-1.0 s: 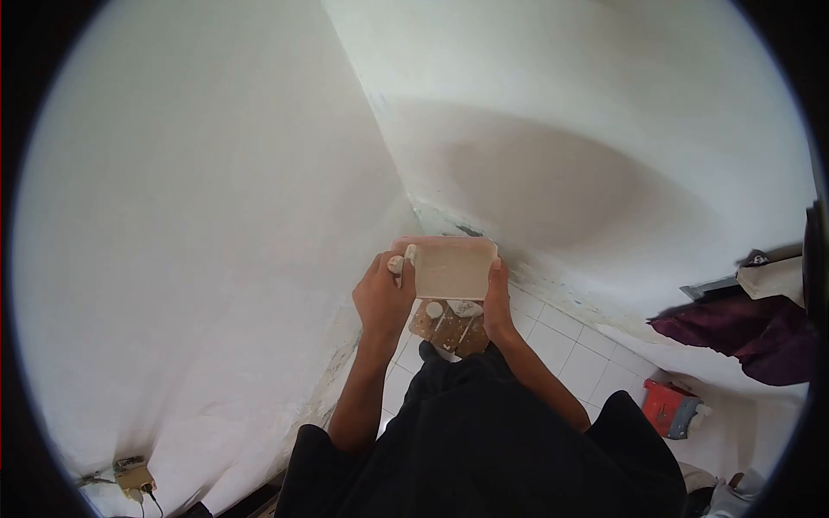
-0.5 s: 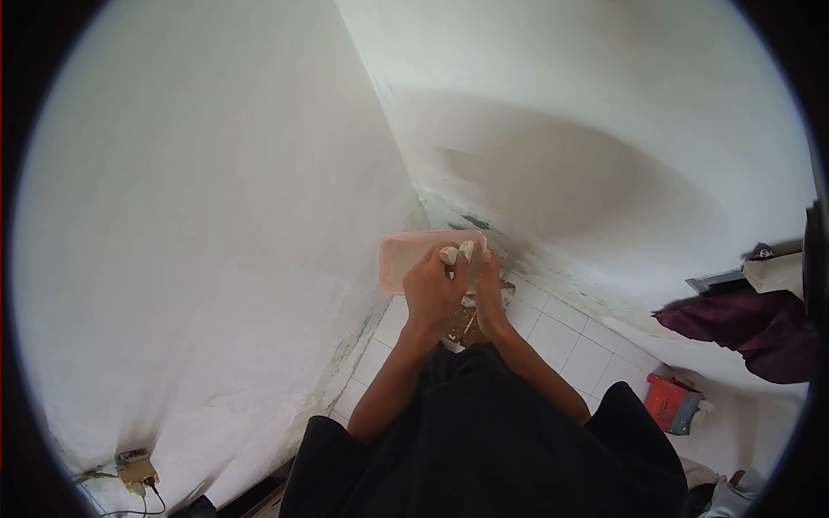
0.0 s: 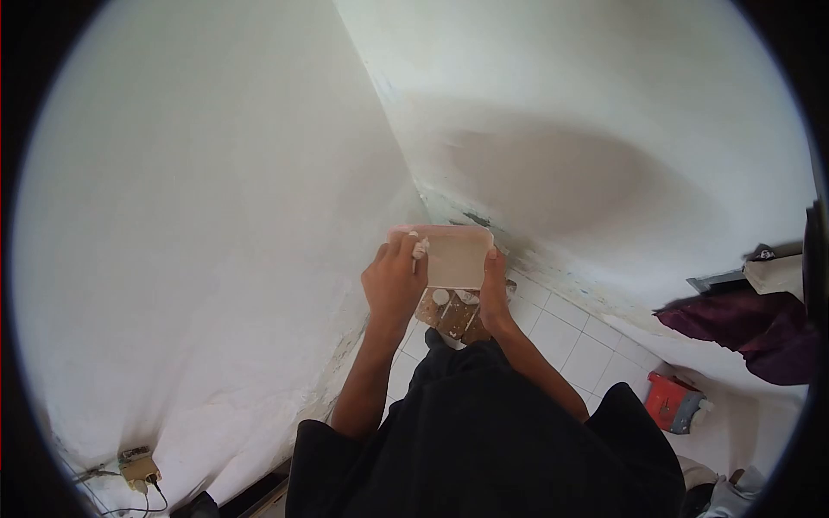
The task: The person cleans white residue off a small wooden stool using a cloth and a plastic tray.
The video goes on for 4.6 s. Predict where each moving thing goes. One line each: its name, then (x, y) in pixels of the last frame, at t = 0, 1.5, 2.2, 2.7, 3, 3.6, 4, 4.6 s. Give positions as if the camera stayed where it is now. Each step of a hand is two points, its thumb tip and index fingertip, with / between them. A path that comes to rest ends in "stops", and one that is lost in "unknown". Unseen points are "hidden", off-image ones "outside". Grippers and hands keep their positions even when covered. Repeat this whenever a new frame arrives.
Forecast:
small white cloth: (420, 246) (456, 253) (401, 245) (449, 245) (422, 250) (420, 252) (445, 252) (400, 251)
left hand: (419, 247)/(415, 241) (462, 253)/(458, 249) (404, 246)/(399, 241) (452, 245)/(450, 243) (427, 250)/(424, 249) (422, 255)/(418, 248) (447, 253)/(446, 250) (401, 254)/(398, 250)

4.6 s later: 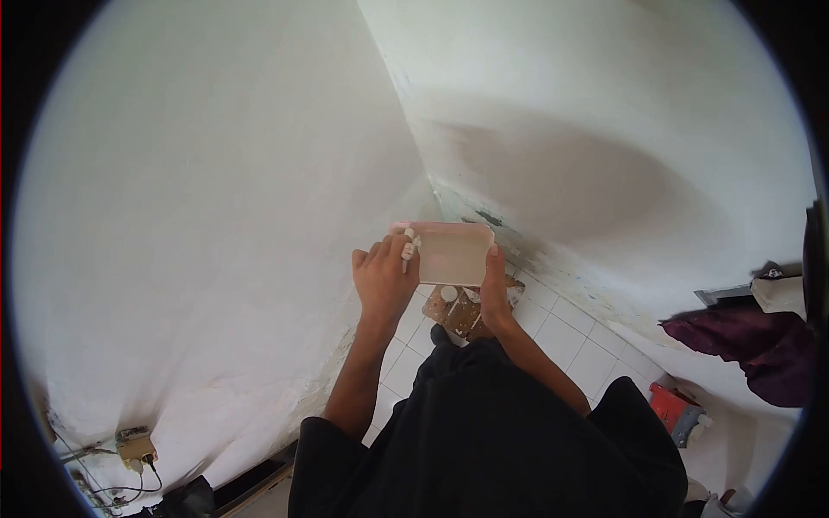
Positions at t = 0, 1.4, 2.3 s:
small white cloth: (409, 246) (430, 249) (453, 251)
left hand: (410, 248)/(408, 245) (425, 267)/(431, 255) (442, 250)/(445, 253)

